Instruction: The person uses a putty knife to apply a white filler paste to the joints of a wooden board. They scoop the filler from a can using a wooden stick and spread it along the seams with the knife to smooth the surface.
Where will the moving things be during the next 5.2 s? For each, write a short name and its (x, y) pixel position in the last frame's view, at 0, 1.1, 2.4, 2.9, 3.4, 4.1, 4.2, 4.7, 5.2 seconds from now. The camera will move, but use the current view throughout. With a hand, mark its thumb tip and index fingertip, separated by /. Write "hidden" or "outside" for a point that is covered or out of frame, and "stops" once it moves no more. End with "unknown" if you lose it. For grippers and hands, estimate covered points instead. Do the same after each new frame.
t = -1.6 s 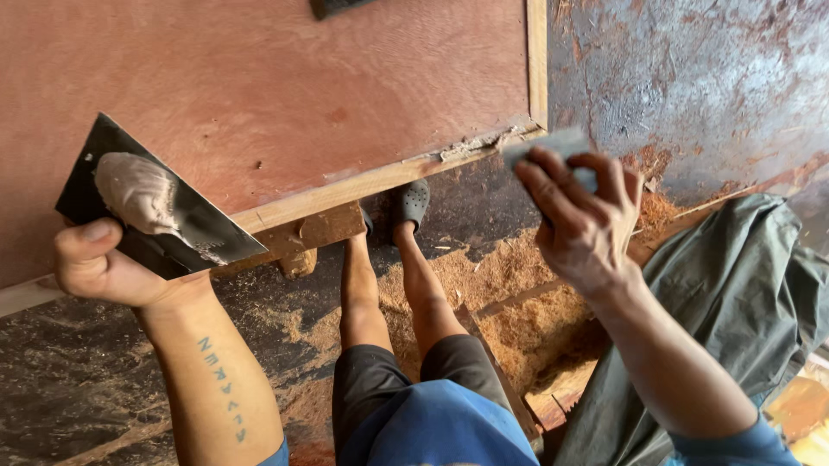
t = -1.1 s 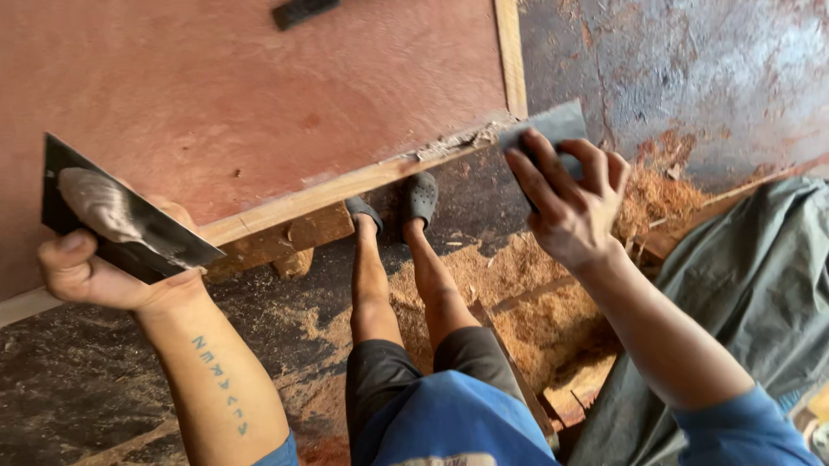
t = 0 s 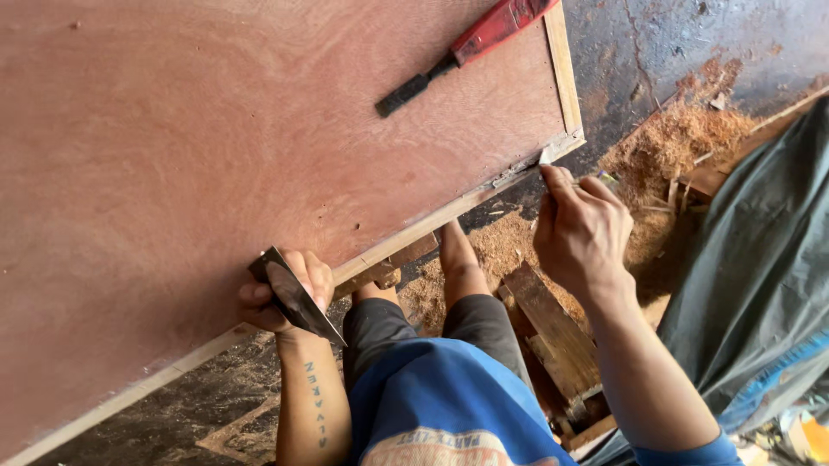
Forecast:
small blue-grey steel putty scraper: (552, 159) (572, 183) (573, 157) (511, 185) (559, 193) (593, 162) (591, 157) (605, 138) (595, 148)
right hand: (550, 188)/(544, 167) (546, 205)/(535, 188) (575, 184)/(567, 157) (516, 222)/(508, 186) (549, 221)/(526, 201) (568, 192)/(550, 176) (580, 193)/(556, 178) (591, 170)/(566, 153) (595, 171)/(587, 144)

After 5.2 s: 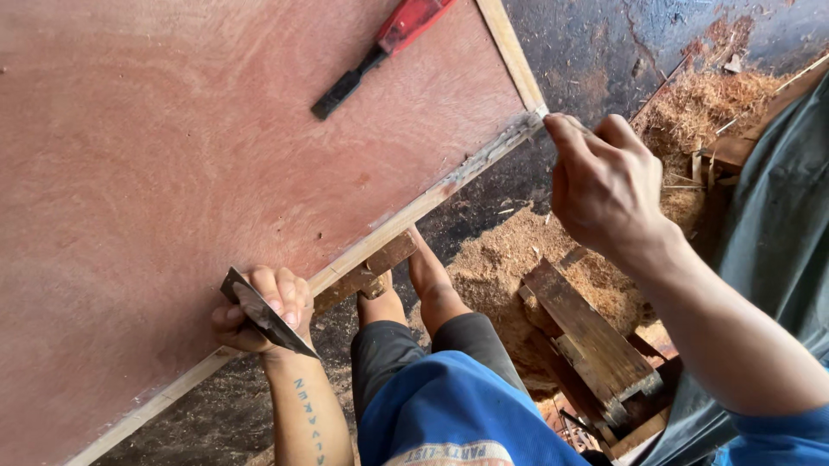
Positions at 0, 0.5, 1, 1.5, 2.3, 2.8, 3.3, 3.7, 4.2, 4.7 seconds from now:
dark steel scraper blade (filler palette): (263, 312) (265, 317) (268, 313) (286, 297) (412, 306) (429, 270) (564, 201) (587, 215) (572, 204) (580, 197)
small blue-grey steel putty scraper: (560, 122) (488, 164) (460, 224) (612, 178) (480, 48) (434, 30) (527, 69) (538, 77) (587, 43) (514, 16)
left hand: (235, 316)/(260, 317) (237, 316)/(263, 316) (236, 313)/(262, 314) (253, 313)/(262, 282) (401, 327)/(404, 311) (424, 296)/(405, 255) (568, 232)/(539, 214) (592, 242)/(567, 231) (579, 226)/(543, 214) (582, 225)/(541, 197)
right hand: (564, 147)/(550, 119) (495, 196)/(488, 161) (482, 246)/(465, 215) (693, 146)/(613, 140) outside/(430, 27) (458, 39)/(432, 38) (563, 107)/(534, 112) (583, 105)/(556, 109) (604, 74)/(584, 83) (541, 60)/(520, 64)

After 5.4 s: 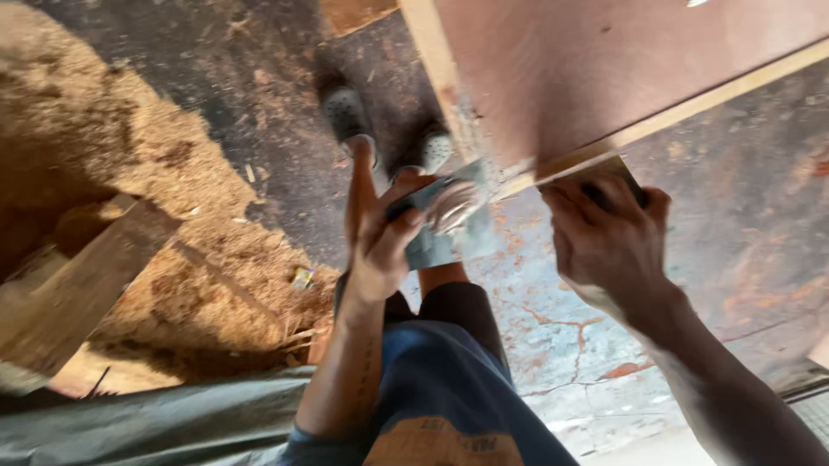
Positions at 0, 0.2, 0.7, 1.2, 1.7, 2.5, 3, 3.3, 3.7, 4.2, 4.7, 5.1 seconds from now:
dark steel scraper blade (filler palette): (448, 215) (471, 206) (461, 174) (416, 182) (415, 194) (441, 171) (409, 168) (372, 180) (364, 173) (385, 174) (322, 158) (279, 136)
small blue-grey steel putty scraper: (596, 185) (541, 217) (537, 246) (640, 144) (676, 115) (747, 103) (684, 113) (696, 100) (704, 117) (654, 120) (600, 163) (613, 131)
left hand: (405, 211)/(408, 162) (443, 215)/(467, 183) (431, 177)/(459, 158) (383, 181)/(398, 163) (376, 188)/(404, 163) (408, 168)/(413, 154) (407, 184)/(383, 168) (361, 193)/(342, 180) (355, 186)/(328, 173) (372, 185)/(351, 171) (295, 171)/(276, 148) (284, 151)/(219, 140)
right hand: (558, 218)/(545, 190) (518, 261)/(502, 243) (527, 264)/(500, 249) (593, 168)/(581, 153) (635, 145)/(623, 129) (705, 129)/(683, 116) (641, 148)/(621, 127) (658, 131)/(637, 115) (671, 157)/(653, 145) (630, 154)/(612, 136) (569, 204)/(551, 181) (581, 156)/(560, 140)

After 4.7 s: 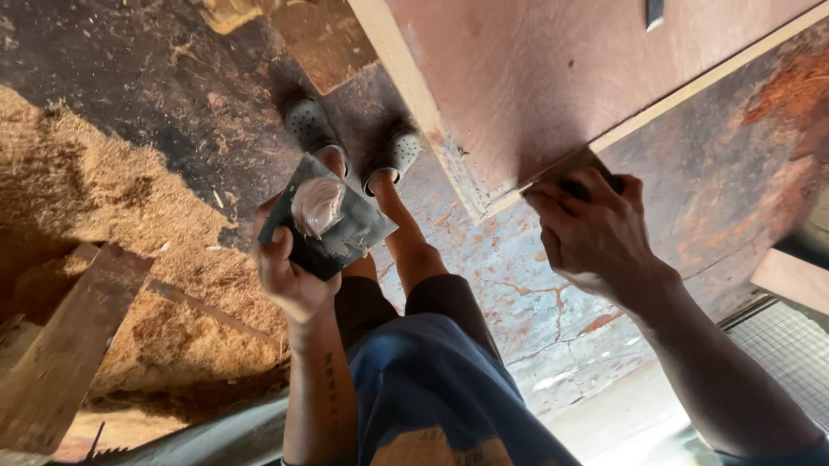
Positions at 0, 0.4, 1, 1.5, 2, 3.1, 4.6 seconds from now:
dark steel scraper blade (filler palette): (325, 217) (287, 211) (298, 179) (436, 223) (515, 349) outside outside
small blue-grey steel putty scraper: (573, 179) (581, 150) (592, 179) (679, 101) (649, 309) outside outside
left hand: (301, 233)/(282, 218) (290, 219)/(238, 233) (317, 184)/(245, 182) (393, 256)/(396, 216) (496, 373)/(491, 334) outside outside
right hand: (550, 217)/(532, 198) (556, 175)/(535, 161) (570, 212)/(555, 194) (644, 145)/(633, 120) (740, 285)/(637, 258) outside outside

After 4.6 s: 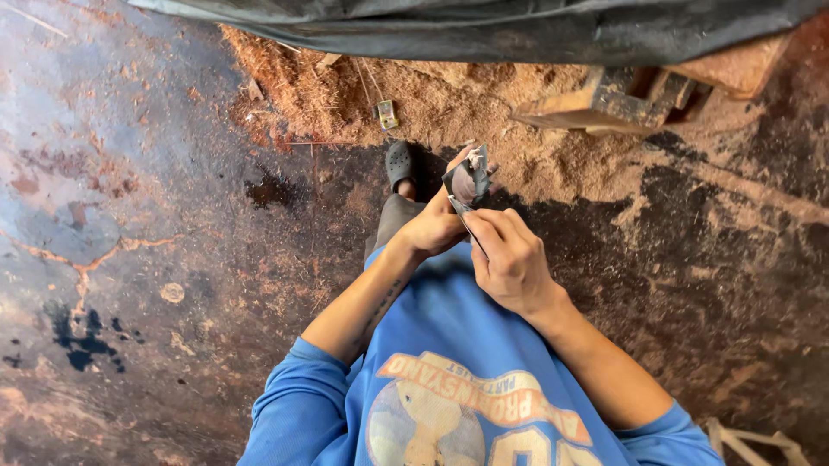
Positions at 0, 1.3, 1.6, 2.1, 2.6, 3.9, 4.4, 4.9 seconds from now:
dark steel scraper blade (filler palette): (469, 179) (538, 128) (501, 171) (492, 136) (415, 234) (392, 186) (370, 205) (329, 264)
small blue-grey steel putty scraper: (466, 223) (550, 76) (601, 113) (514, 163) (409, 232) (379, 197) (378, 223) (344, 284)
left hand: (483, 222)/(473, 148) (551, 153)/(545, 118) (519, 184)/(503, 159) (520, 164)/(488, 118) (437, 258)/(422, 223) (423, 201)/(379, 168) (420, 207)/(351, 186) (372, 256)/(316, 246)
right hand: (477, 237)/(467, 211) (561, 84)/(557, 75) (604, 108)/(606, 99) (545, 169)/(531, 164) (426, 234)/(409, 231) (400, 196)/(369, 202) (401, 208)/(376, 229) (340, 280)/(326, 300)

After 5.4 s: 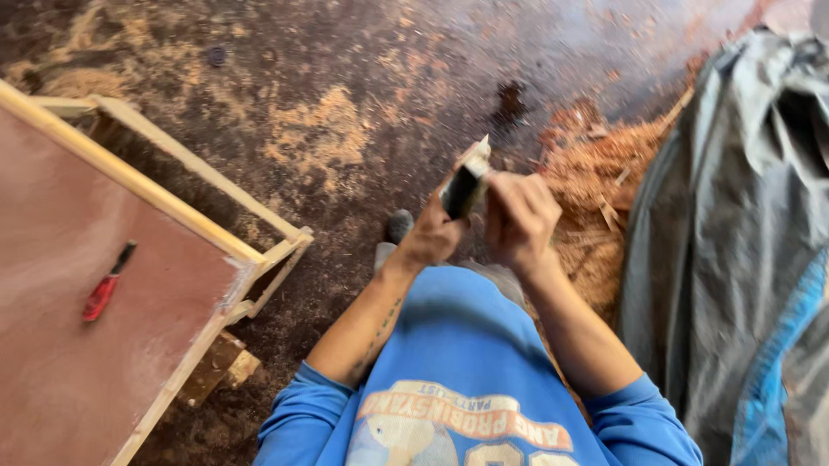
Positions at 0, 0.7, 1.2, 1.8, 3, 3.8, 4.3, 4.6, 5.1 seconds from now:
dark steel scraper blade (filler palette): (466, 179) (264, 85) outside outside outside outside outside outside outside
small blue-grey steel putty scraper: (490, 179) (350, 12) outside outside outside outside outside outside outside
left hand: (469, 210)/(478, 156) (263, 98)/(245, 66) outside outside outside outside outside outside outside
right hand: (493, 187)/(488, 173) (352, 4)/outside outside outside outside outside outside outside outside

